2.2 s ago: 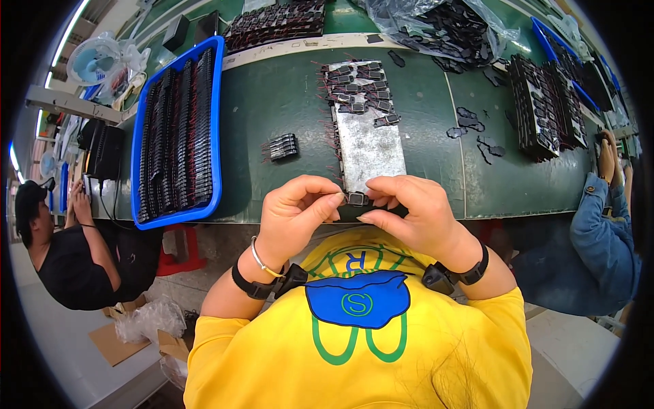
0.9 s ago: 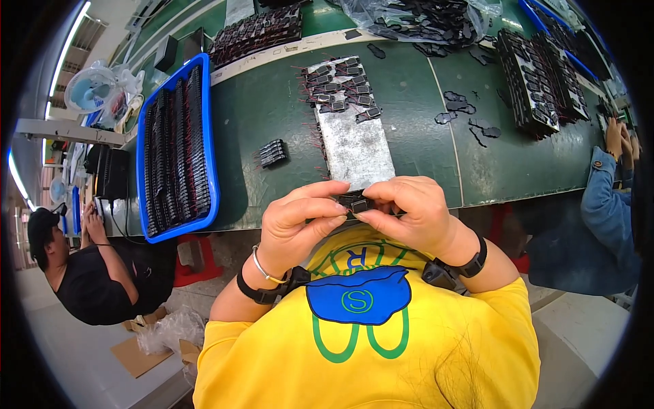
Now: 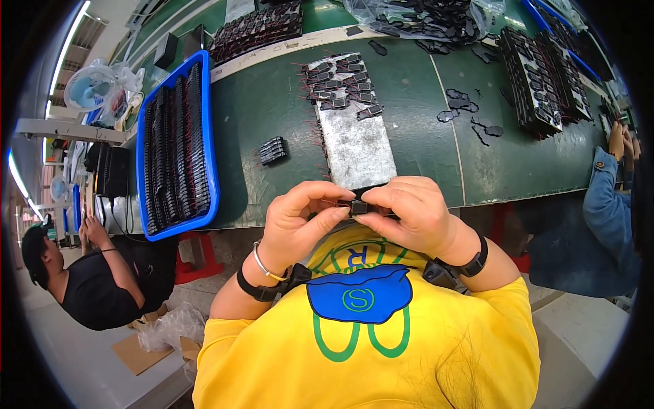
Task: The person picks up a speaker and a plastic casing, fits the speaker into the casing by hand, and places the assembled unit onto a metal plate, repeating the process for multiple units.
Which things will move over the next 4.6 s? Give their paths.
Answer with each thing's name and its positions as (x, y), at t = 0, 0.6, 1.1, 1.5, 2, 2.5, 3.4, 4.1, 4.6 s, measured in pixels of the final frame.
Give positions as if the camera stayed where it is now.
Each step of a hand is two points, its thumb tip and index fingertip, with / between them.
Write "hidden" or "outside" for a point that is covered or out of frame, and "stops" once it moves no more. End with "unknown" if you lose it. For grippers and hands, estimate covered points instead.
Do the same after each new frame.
black speaker unit with red wires: (359, 208) (366, 202) (372, 183) outside outside outside hidden hidden hidden
black speaker unit with red wires: (370, 111) (370, 111) (370, 111) (370, 111) (370, 111) (370, 111) (370, 111) (374, 135) (350, 196)
left hand: (340, 213)/(343, 195) (346, 212)/(348, 191) (337, 213)/(336, 191) (314, 215)/(309, 208) (315, 221)/(309, 214) (318, 221)/(313, 212) (304, 207)/(304, 203) (319, 202)/(321, 193) (339, 192)/(344, 185)
right hand: (364, 219)/(371, 200) (367, 215)/(370, 189) (381, 192)/(380, 170) outside outside outside (427, 134)/(421, 115) (386, 149)/(388, 131) (368, 202)/(368, 188)

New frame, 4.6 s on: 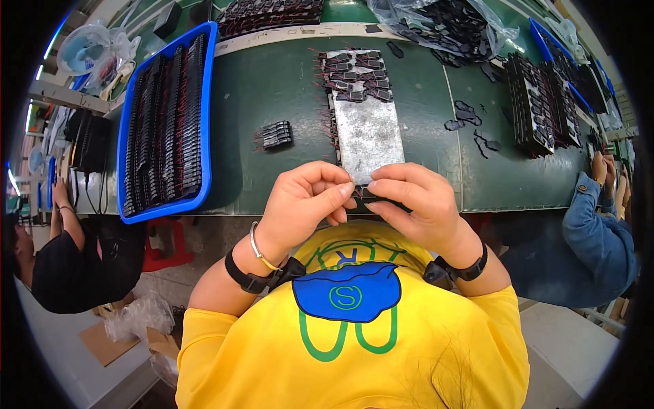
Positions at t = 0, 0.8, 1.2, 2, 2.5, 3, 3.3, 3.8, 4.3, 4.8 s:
black speaker unit with red wires: (363, 192) (377, 201) (375, 204) (374, 202) (369, 205) (369, 208) (368, 203) (369, 212) (374, 202) (365, 198)
left hand: (346, 186)/(351, 181) (359, 214)/(365, 203) (354, 211)/(359, 199) (356, 216)/(363, 205) (361, 224)/(368, 213) (353, 213)/(359, 200) (355, 212)/(359, 199) (353, 204)/(358, 205) (347, 192)/(352, 197) (340, 190)/(345, 192)
right hand: (375, 200)/(379, 186) (382, 210)/(386, 203) (380, 214)/(383, 208) (375, 215)/(379, 202) (374, 219)/(375, 205) (377, 218)/(380, 207) (378, 215)/(381, 206) (381, 223)/(381, 214) (446, 163)/(455, 144) (450, 137)/(449, 122)

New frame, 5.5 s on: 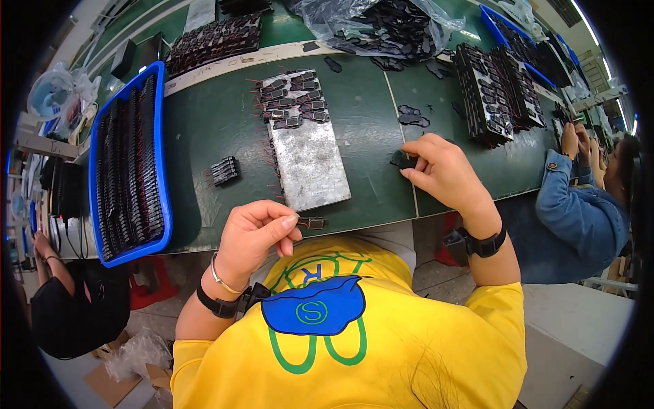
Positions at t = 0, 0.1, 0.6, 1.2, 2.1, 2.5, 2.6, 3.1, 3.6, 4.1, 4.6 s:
black speaker unit with red wires: (313, 222) (311, 222) (319, 219) (316, 220) (316, 225) (309, 231) (306, 233) (308, 237) (308, 242) (310, 241) (313, 237)
flat black plastic casing cover: (403, 160) (400, 162) (402, 170) (313, 225) (314, 227) (306, 231) (304, 233) (306, 236) stops
left hand: (288, 218)/(294, 218) (288, 217)/(295, 219) (294, 214)/(301, 216) (296, 215)/(307, 216) (295, 222)/(305, 222) (305, 242)/(302, 230) (302, 243)/(298, 231) (300, 248)/(294, 234) (305, 252)/(304, 234) (304, 251)/(302, 238) (298, 250)/(298, 228)
right hand: (410, 169)/(407, 152) (412, 169)/(407, 153) (404, 184)/(405, 168) (333, 231)/(329, 219) (332, 232)/(329, 218) (328, 237)/(324, 224) (325, 239)/(322, 223) (319, 246)/(318, 229) (320, 246)/(324, 234) (320, 248)/(318, 235) (326, 245)/(322, 234)

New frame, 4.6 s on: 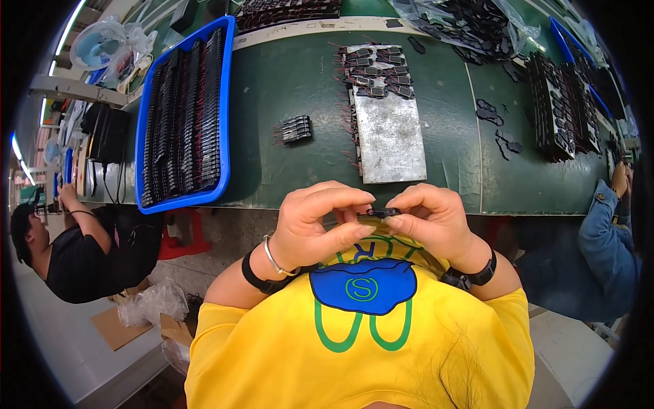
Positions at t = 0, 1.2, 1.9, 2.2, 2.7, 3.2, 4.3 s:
black speaker unit with red wires: (381, 212) (374, 211) (287, 148) (298, 143) stops
black speaker unit with red wires: (372, 92) (372, 92) (372, 92) (378, 93) (373, 175) (375, 191) (383, 193)
flat black plastic casing cover: (383, 212) (375, 211) (287, 149) (298, 145) hidden hidden hidden
left hand: (365, 223)/(370, 200) (352, 218)/(356, 205) (290, 155)/(286, 143) (288, 158)/(283, 145) (357, 174)/(363, 165) (363, 188)/(368, 181) (372, 209)/(379, 198)
right hand: (392, 223)/(389, 211) (387, 218)/(388, 207) (413, 115)/(414, 101) (383, 102)/(383, 86) (383, 185)/(385, 168) (386, 202)/(388, 192) (391, 207)/(390, 191)

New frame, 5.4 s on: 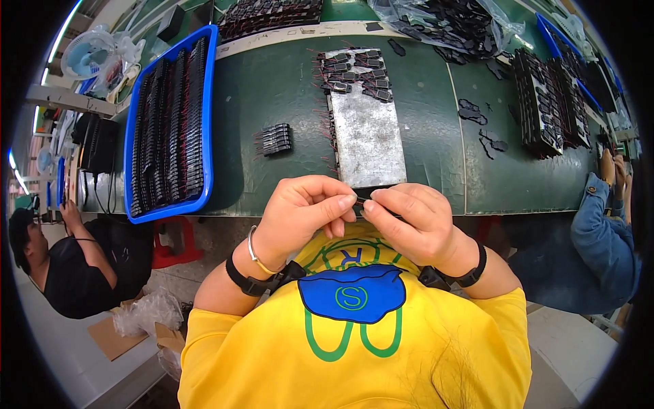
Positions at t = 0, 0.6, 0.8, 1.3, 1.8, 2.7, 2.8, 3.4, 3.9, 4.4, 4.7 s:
left hand: (347, 198)/(353, 197) (337, 189)/(343, 189) (334, 187)/(341, 186) (334, 201)/(340, 194) (333, 205)/(339, 197) (347, 219)/(346, 212) (349, 222)/(349, 216) (356, 223)/(357, 216) (344, 204)/(345, 193) (350, 206)/(354, 196) (348, 204)/(354, 198)
right hand: (378, 215)/(373, 206) (443, 174)/(453, 155) (488, 147)/(493, 133) (489, 137)/(490, 122) (464, 159)/(466, 142) (374, 214)/(366, 204) (374, 214)/(366, 203) (378, 215)/(369, 207) stops

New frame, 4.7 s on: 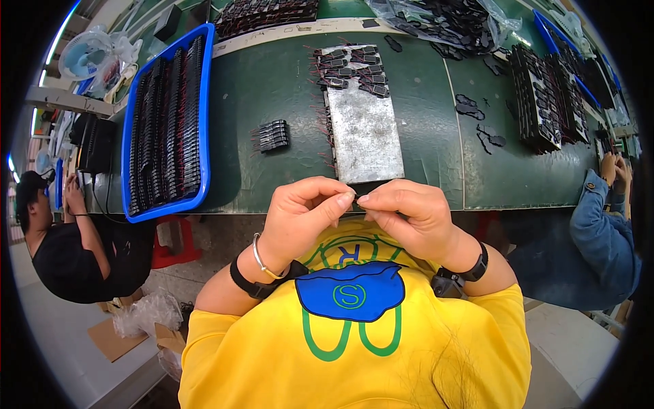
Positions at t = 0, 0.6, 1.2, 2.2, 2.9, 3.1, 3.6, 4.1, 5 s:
black speaker unit with red wires: (357, 203) (357, 207) (360, 198) (340, 200) (341, 196) (344, 194) (358, 193) stops
flat black plastic casing cover: (496, 140) (496, 140) (490, 136) (462, 135) (458, 139) stops
flat black plastic casing cover: (470, 110) (470, 110) (470, 110) (470, 110) (468, 117) (476, 111) (342, 196) (333, 198) (334, 194)
left hand: (346, 200)/(351, 194) (343, 197)/(349, 201) (336, 190)/(342, 191) (315, 191)/(321, 190) (316, 188)/(324, 187) (320, 185)/(327, 184) (331, 184)/(338, 183) (330, 187)/(343, 186) (345, 203)/(347, 194)
right hand: (376, 212)/(365, 203) (372, 221)/(364, 212) (482, 144)/(484, 133) (479, 135)/(474, 127) (467, 124)/(472, 117) (476, 122)/(479, 110) (376, 208)/(373, 190) (370, 204)/(367, 187) (371, 201)/(367, 187)

